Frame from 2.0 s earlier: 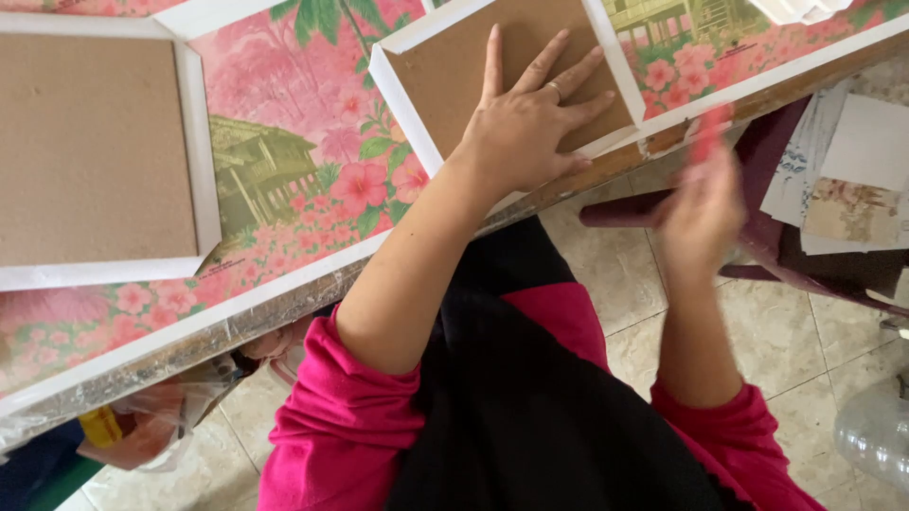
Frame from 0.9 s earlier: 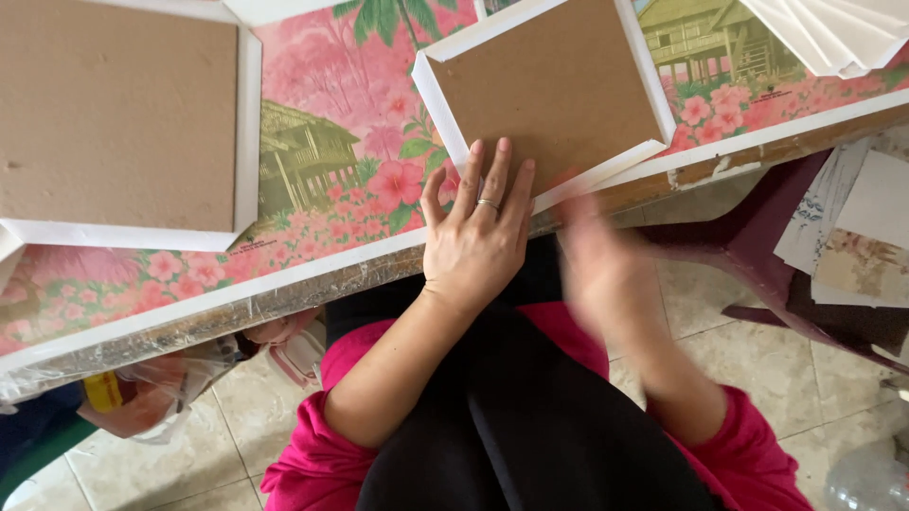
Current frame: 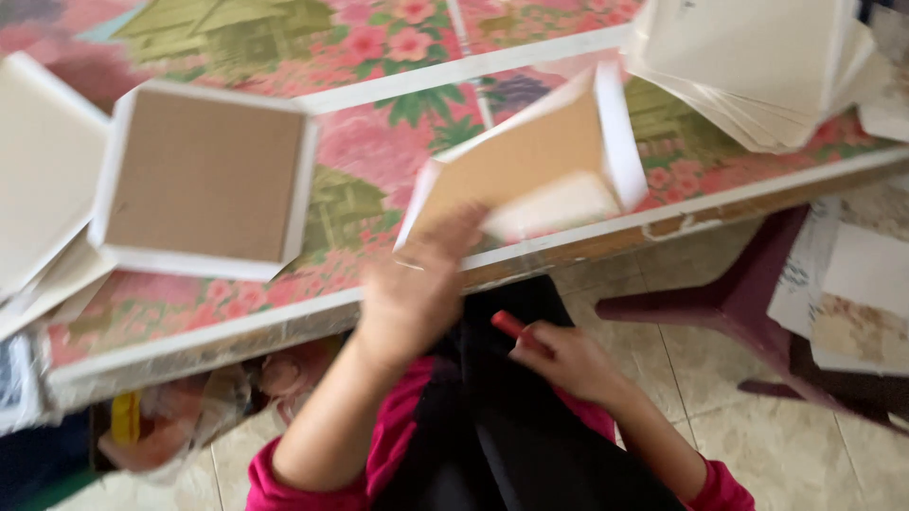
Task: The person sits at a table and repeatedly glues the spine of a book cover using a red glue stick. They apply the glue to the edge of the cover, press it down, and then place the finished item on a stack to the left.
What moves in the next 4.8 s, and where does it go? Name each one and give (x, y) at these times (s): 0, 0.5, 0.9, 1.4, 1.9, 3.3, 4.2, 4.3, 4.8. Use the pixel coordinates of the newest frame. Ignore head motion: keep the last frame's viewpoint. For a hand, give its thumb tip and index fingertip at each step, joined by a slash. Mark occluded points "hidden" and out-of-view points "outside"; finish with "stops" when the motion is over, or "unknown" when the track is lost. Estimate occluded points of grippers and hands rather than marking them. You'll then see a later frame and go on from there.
red stick tool: (517, 331) (615, 256) (799, 176) (672, 192) (670, 197) (611, 242) (587, 237) (513, 278) (578, 223)
white-wrapped cardboard cover: (523, 168) (482, 260) (728, 90) (701, 119) stops
white-wrapped cardboard cover: (207, 179) (207, 179) (207, 179) (234, 184) (154, 198) (515, 183) (504, 179) stops
left hand: (462, 253)/(465, 242) (397, 265)/(390, 243) (410, 298)/(415, 277) (338, 312)/(286, 263) (22, 348)/(39, 368) (539, 250)/(540, 253) (505, 267)/(480, 262) (499, 260)/(484, 264) (486, 233)/(491, 216)
right hand: (515, 355)/(524, 343) (605, 273)/(598, 284) (775, 149)/(767, 156) (641, 187)/(636, 174) (639, 185)/(643, 173) (580, 248)/(595, 227) (588, 264)/(588, 230) (526, 309)/(522, 277) (576, 256)/(573, 218)

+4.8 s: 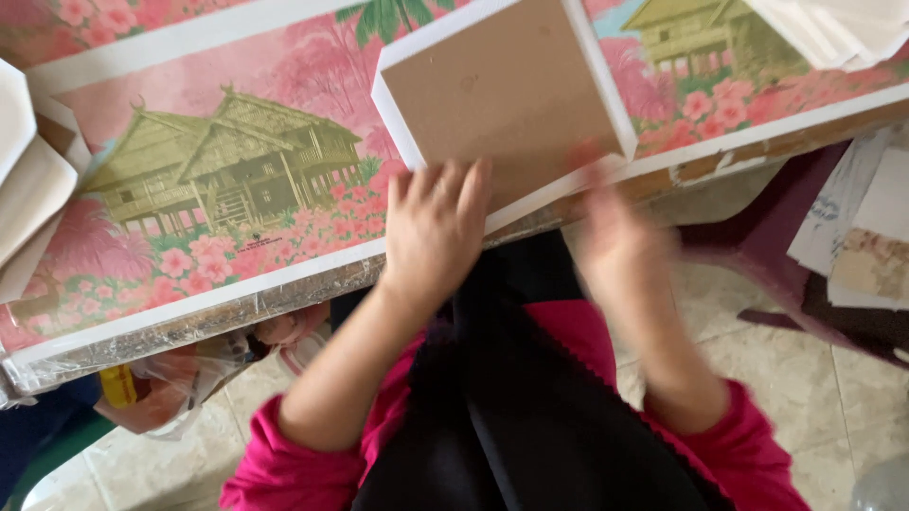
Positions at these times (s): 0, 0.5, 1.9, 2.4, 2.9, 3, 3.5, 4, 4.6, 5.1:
red stick tool: (591, 170) (637, 249) (609, 173) (653, 141) (638, 168) (651, 173) (695, 152) (670, 214) (735, 127) hidden
white-wrapped cardboard cover: (503, 106) (532, 127) (523, 102) (539, 81) (461, 160) (479, 175) (102, 147) (529, 218) outside outside
left hand: (478, 185)/(484, 164) (513, 267)/(494, 229) (526, 195)/(527, 153) (501, 199)/(509, 165) (532, 236)/(523, 231) (522, 252)/(531, 233) (60, 279)/(42, 249) (388, 210)/(391, 176) (413, 238)/(418, 216) (25, 188)/(20, 153)
right hand: (586, 211)/(585, 165) (618, 260)/(618, 241) (607, 211)/(613, 171) (650, 178)/(661, 138) (645, 199)/(648, 168) (654, 198)/(662, 171) (681, 173)/(700, 168) (608, 234)/(606, 249) (723, 116)/(725, 107) (736, 110)/(713, 129)

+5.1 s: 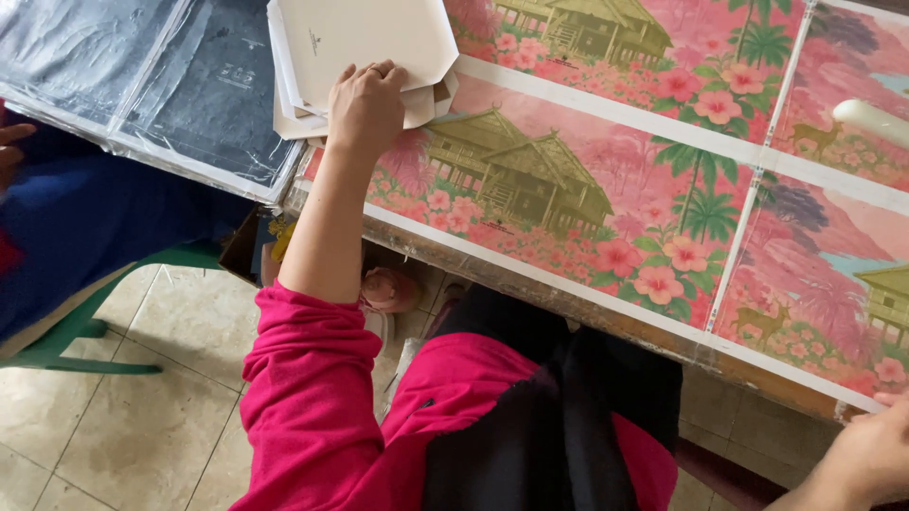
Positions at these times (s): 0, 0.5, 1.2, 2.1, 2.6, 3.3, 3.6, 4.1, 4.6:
red stick tool: hidden hidden (640, 265) (604, 278) (600, 271) (807, 403) (840, 451) (767, 435) (710, 421)
white-wrapped cardboard cover: hidden hidden (535, 215) (493, 215) (498, 211) (643, 273) (711, 156) (686, 320) (706, 319)
white-wrapped cardboard cover: (362, 31) (430, 99) (541, 210) (496, 211) (492, 170) (512, 126) stops
left hand: (386, 97)/(400, 79) outside/(302, 13) (521, 297)/(530, 287) (555, 290)/(548, 266) (480, 242)/(482, 220) (627, 348)/(636, 337) (627, 134)/(617, 129) (710, 431)/(700, 419) (759, 380)/(799, 376)
right hand: outside/(875, 405) (886, 390)/(868, 366) (611, 284)/(621, 255) (575, 292)/(574, 288) (572, 275)/(573, 265) (772, 399)/(777, 380) (807, 449)/(809, 434) (690, 429)/(694, 409) (671, 405)/(717, 396)

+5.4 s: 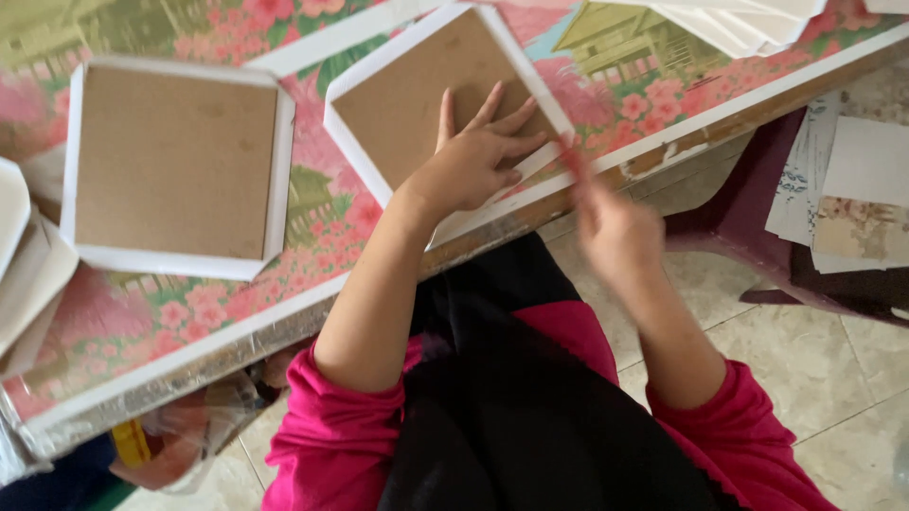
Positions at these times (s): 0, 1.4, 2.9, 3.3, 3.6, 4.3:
red stick tool: (575, 168) (586, 253) (571, 172) (544, 183) (528, 175) (513, 312)
white-wrapped cardboard cover: (447, 121) (439, 199) (456, 126) (454, 134) (458, 128) (452, 172)
left hand: (509, 174)/(550, 136) (537, 237)/(539, 216) (505, 190)/(533, 164) (443, 235)/(435, 199) (432, 217)/(436, 199) (470, 280)/(469, 256)
right hand: (582, 196)/(581, 148) (586, 270)/(567, 260) (581, 199)/(581, 162) (554, 219)/(549, 176) (542, 211)/(536, 175) (514, 334)/(520, 325)

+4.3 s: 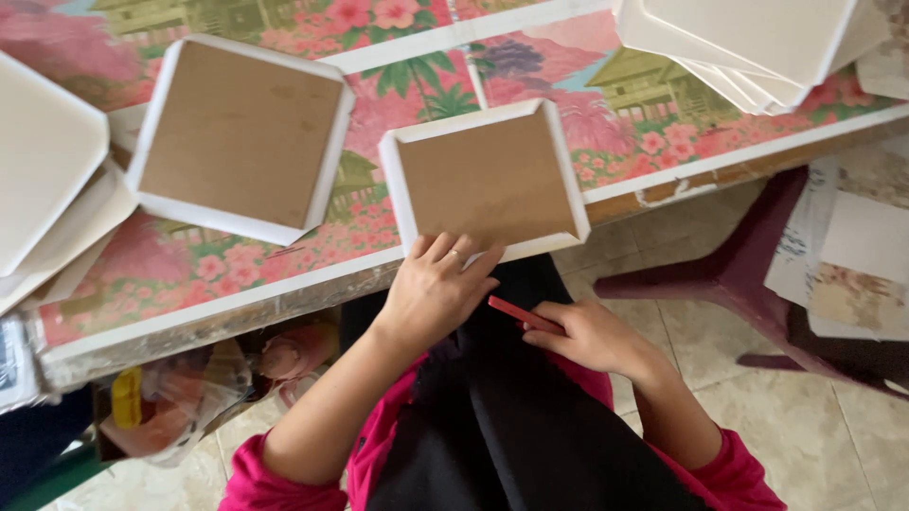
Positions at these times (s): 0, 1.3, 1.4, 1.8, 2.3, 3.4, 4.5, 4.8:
red stick tool: (525, 317) (712, 128) (711, 159) (696, 179) (681, 203) (479, 333) (483, 259) (450, 312)
white-wrapped cardboard cover: (483, 185) (751, 95) stops
white-wrapped cardboard cover: (241, 138) (241, 138) (237, 137) (359, 215) (274, 125) (482, 197) (457, 176) (458, 166)
left hand: (495, 272)/(498, 250) (403, 250)/(414, 232) (313, 229)/(299, 195) (362, 293)/(369, 281) (170, 189)/(185, 225) (570, 225)/(587, 208) (442, 248)/(444, 220) (501, 175)/(481, 146)
right hand: (525, 336)/(530, 330) (679, 107)/(674, 111) (681, 141)/(673, 140) (671, 162)/(668, 164) (679, 214)/(670, 180) (478, 334)/(477, 311) (497, 284)/(484, 247) (448, 320)/(441, 293)

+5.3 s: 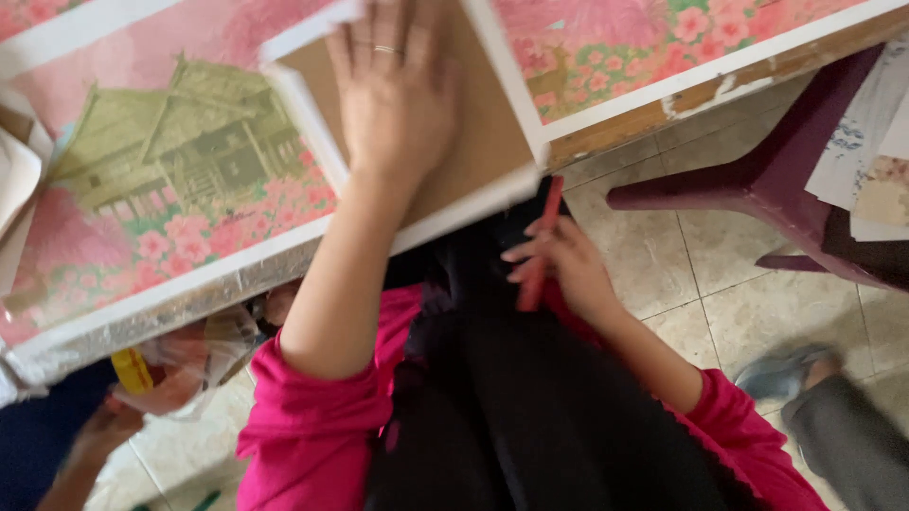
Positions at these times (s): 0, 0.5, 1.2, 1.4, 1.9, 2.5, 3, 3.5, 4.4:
red stick tool: (541, 244) (643, 178) (619, 177) (554, 161) (561, 117) (609, 136) (653, 154) outside (685, 37)
white-wrapped cardboard cover: (409, 111) (480, 155) (454, 116) (419, 84) (411, 97) (413, 85) (493, 106) outside outside
left hand: (449, 57)/(430, 5) (565, 165)/(593, 119) (551, 170)/(582, 103) (506, 141)/(548, 101) (429, 205)/(400, 155) (480, 179)/(462, 141) (336, 186)/(345, 167) (389, 199)/(405, 175) outside
right hand: (540, 237)/(533, 236) (569, 192)/(644, 149) (608, 211)/(641, 149) (558, 201)/(561, 155) (571, 152)/(577, 112) (428, 283)/(427, 269) (628, 176)/(622, 129) outside (654, 62)/(651, 58)

